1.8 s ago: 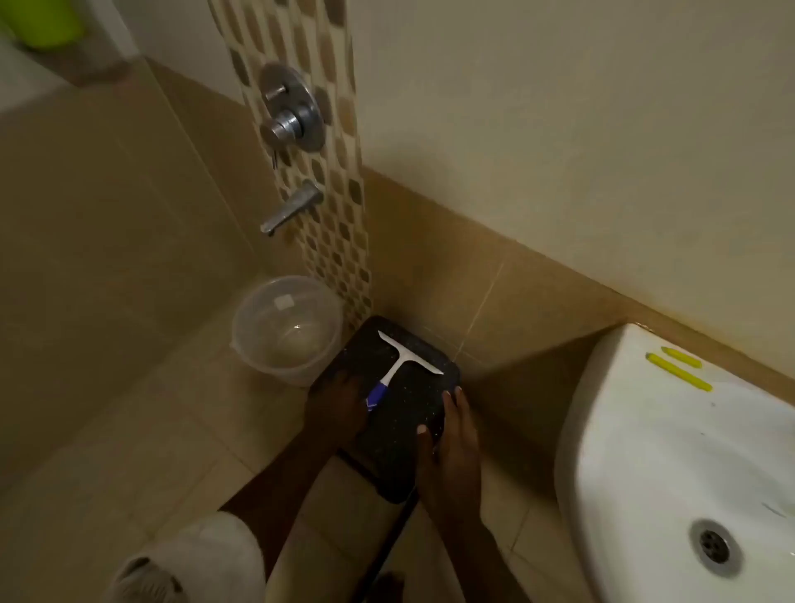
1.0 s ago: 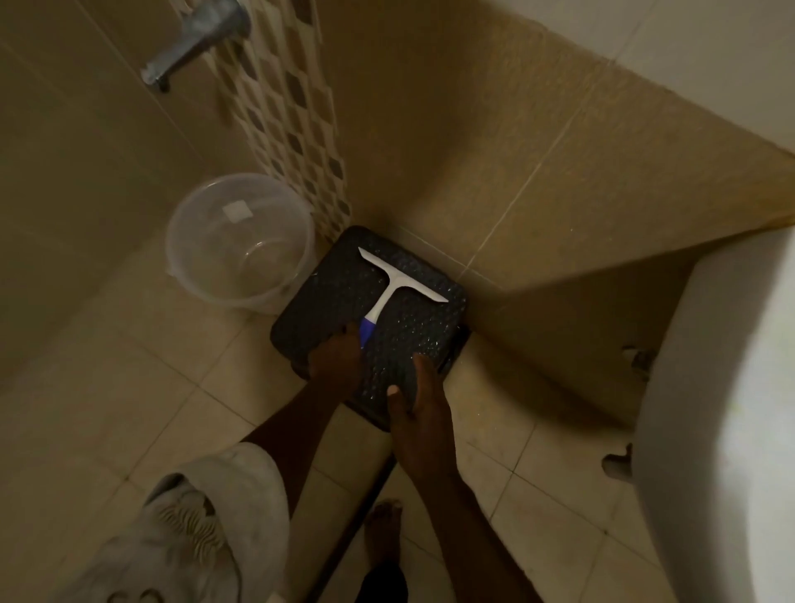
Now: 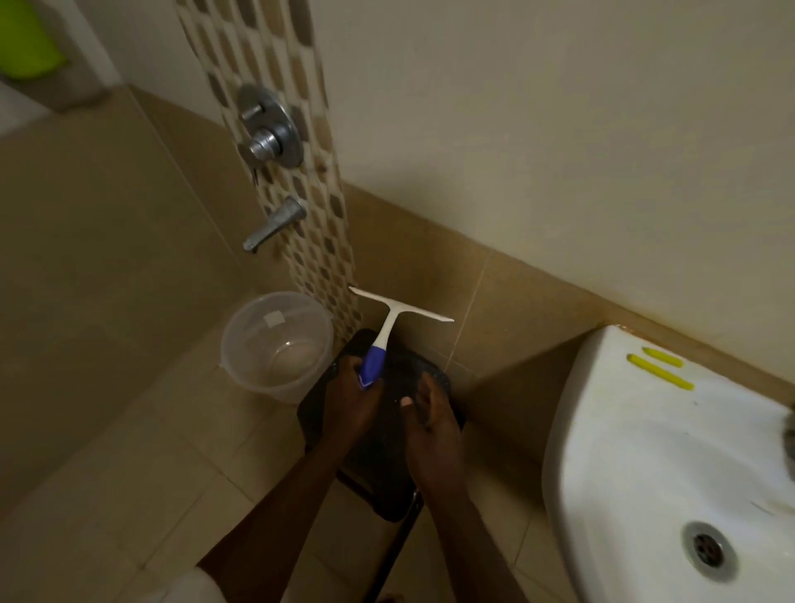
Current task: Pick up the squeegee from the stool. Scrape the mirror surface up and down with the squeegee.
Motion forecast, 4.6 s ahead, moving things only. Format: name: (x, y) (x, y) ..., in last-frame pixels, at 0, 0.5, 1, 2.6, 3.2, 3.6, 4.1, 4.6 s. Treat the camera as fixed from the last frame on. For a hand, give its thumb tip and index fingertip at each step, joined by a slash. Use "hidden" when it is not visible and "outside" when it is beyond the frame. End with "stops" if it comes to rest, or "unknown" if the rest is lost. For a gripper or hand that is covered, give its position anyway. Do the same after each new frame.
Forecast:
white squeegee with blue handle: (381, 341) (449, 314) hidden hidden hidden hidden hidden hidden
left hand: (382, 379)/(367, 361) (448, 371)/(431, 353) outside unknown
right hand: (404, 397)/(424, 369) (471, 362)/(401, 375) outside unknown

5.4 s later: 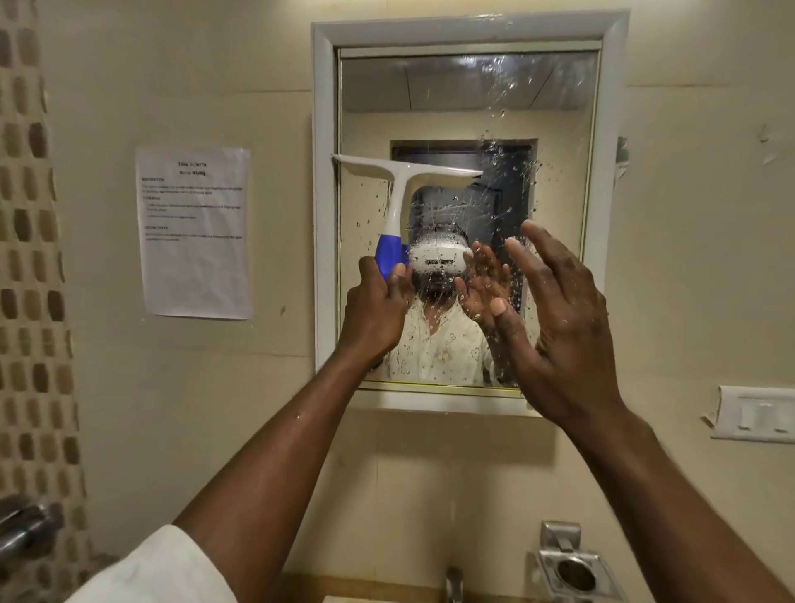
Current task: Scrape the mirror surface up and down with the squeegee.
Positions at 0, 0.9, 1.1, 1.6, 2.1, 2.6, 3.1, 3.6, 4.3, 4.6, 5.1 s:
white squeegee with blue handle: (393, 226) (389, 394) (391, 434) (396, 448) (440, 156) (463, 115) (467, 145) (458, 260) (448, 426) (445, 454) (451, 379)
left hand: (402, 262)/(389, 266) (402, 436)/(389, 441) (404, 478)/(394, 481) (410, 500)/(403, 497) (452, 197)/(437, 204) (478, 150)/(456, 162) (482, 181)/(457, 186) (474, 296)/(450, 291) (464, 470)/(445, 459) (460, 496)/(444, 493) (475, 423)/(458, 423)
right hand: (501, 299)/(512, 237) (525, 325)/(538, 268) (531, 335)/(543, 281) (543, 357)/(554, 299) (587, 309)/(602, 245) (633, 302)/(648, 235) (614, 324)/(626, 265) (603, 340)/(612, 282) (570, 371)/(576, 314) (579, 384)/(586, 325) (599, 391)/(603, 329)

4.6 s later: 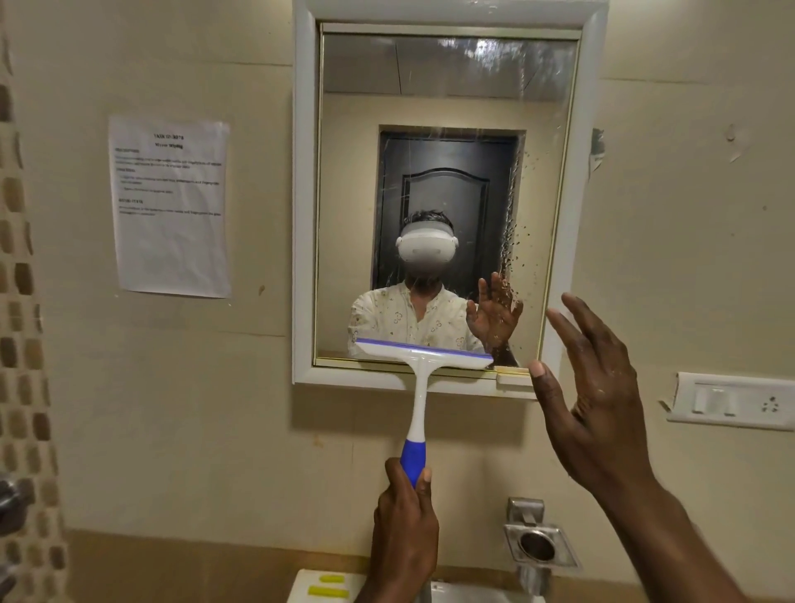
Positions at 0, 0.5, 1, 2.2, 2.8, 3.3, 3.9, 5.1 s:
white squeegee with blue handle: (416, 430) (423, 357) (483, 92) (479, 289) (466, 414) (466, 420) (507, 110) (480, 237)
left hand: (428, 469)/(414, 466) (443, 399)/(428, 399) (496, 122)/(482, 135) (493, 327)/(468, 315) (476, 454)/(461, 453) (480, 450)/(457, 450) (520, 149)/(491, 155) (497, 276)/(472, 258)
right hand: (538, 360)/(549, 305) (556, 366)/(564, 310) (593, 380)/(597, 326) (582, 280)/(596, 222) (557, 291)/(572, 234) (583, 294)/(599, 229) (619, 304)/(634, 244) (591, 217)/(605, 149)

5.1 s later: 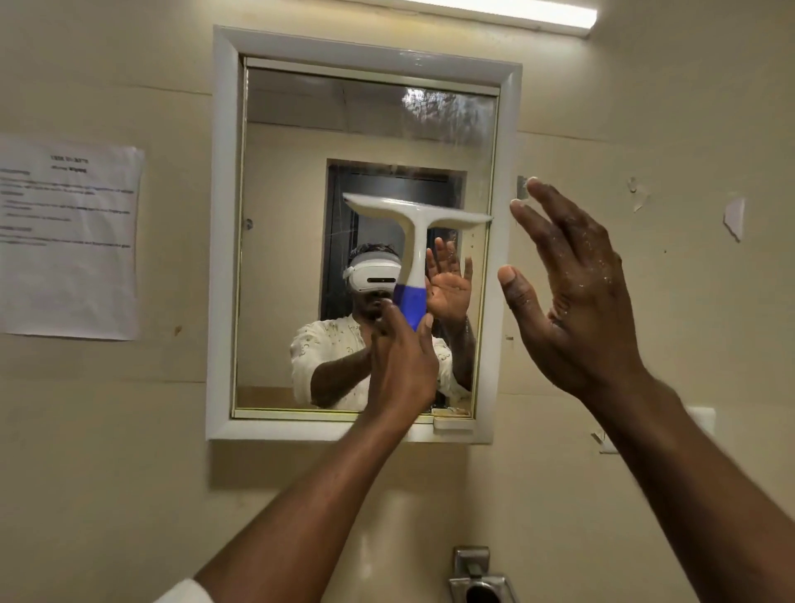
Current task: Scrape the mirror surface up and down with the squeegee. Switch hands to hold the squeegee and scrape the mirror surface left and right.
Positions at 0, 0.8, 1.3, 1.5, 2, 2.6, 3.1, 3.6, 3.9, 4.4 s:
white squeegee with blue handle: (411, 277) (395, 487) (368, 445) (368, 398) (347, 279) (318, 138) (320, 133) (330, 134) (401, 143) (562, 141)
left hand: (428, 318)/(403, 299) (402, 533)/(378, 529) (387, 486)/(373, 489) (400, 458)/(376, 431) (389, 362)/(378, 313) (162, 145)/(149, 85) (177, 106)/(152, 30) (204, 133)/(186, 64) (230, 145)/(215, 83) (299, 173)/(293, 115)
right hand: (507, 266)/(517, 200) (476, 312)/(485, 248) (387, 439)/(413, 449) (357, 440)/(375, 447) (361, 308)/(363, 303) (339, 148)/(343, 117) (330, 143)/(339, 114) (337, 139)/(357, 126) (409, 146)/(418, 121) (573, 153)/(576, 137)

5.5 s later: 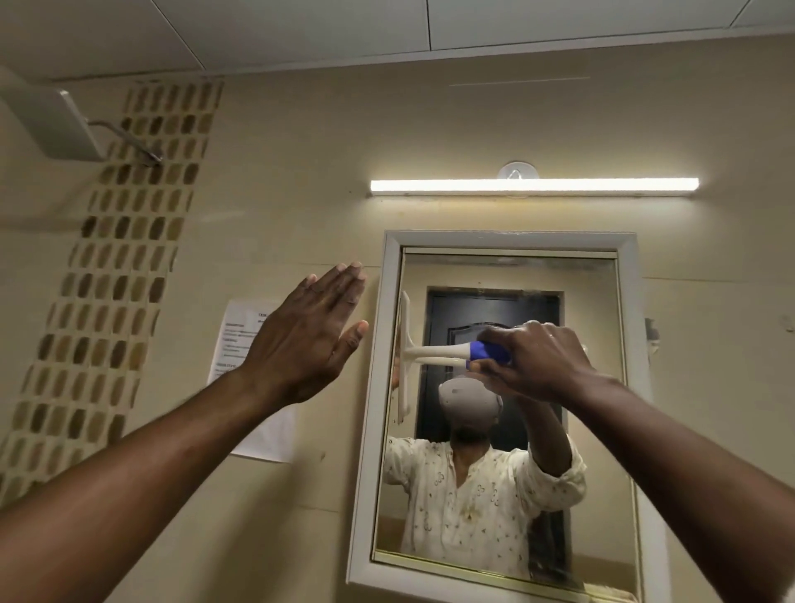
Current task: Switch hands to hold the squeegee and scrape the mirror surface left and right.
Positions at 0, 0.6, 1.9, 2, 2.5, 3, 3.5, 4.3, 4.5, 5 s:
white squeegee with blue handle: (461, 352) (505, 364) (730, 387) (727, 390) (722, 391) (581, 398) (453, 456) (667, 504) (736, 520) (759, 520)
left hand: (364, 323)/(360, 271) (370, 341)/(365, 291) unknown
right hand: (470, 362)/(481, 339) (511, 376)/(518, 356) outside (787, 409)/(785, 391) (744, 408)/(756, 396) (596, 413)/(604, 390) (463, 470)/(472, 447) (687, 523)/(684, 499) (763, 542)/(759, 517) (785, 545)/(780, 520)

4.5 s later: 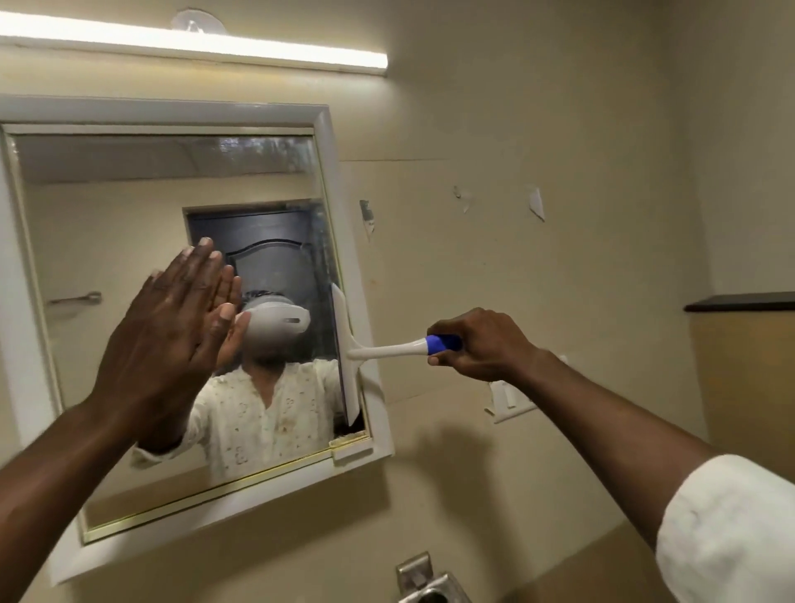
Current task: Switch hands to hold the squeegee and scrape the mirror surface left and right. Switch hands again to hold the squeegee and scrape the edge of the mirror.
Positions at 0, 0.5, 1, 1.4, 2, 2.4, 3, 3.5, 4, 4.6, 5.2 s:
white squeegee with blue handle: (416, 347) (430, 341) (234, 418) (180, 429) (302, 394) (385, 376) (432, 365) (377, 334) (276, 318) (191, 334) (56, 205)
left hand: (228, 309)/(217, 253) (149, 336)/(135, 271) (7, 374)/outside outside (77, 381)/(65, 314) (177, 365)/(163, 303) (210, 368)/(194, 306) (231, 387)/(231, 332) (277, 393)/(272, 391) (188, 373)/(204, 368) (68, 235)/(79, 247)
right hand: (430, 355)/(430, 339) (442, 352)/(442, 336) (250, 439)/(255, 401) (193, 448)/(201, 410) (317, 407)/(313, 377) (400, 388)/(398, 364) (447, 375)/(450, 356) (376, 360)/(392, 350) (276, 356)/(267, 340) (192, 367)/(183, 358) (123, 335)/(140, 288)

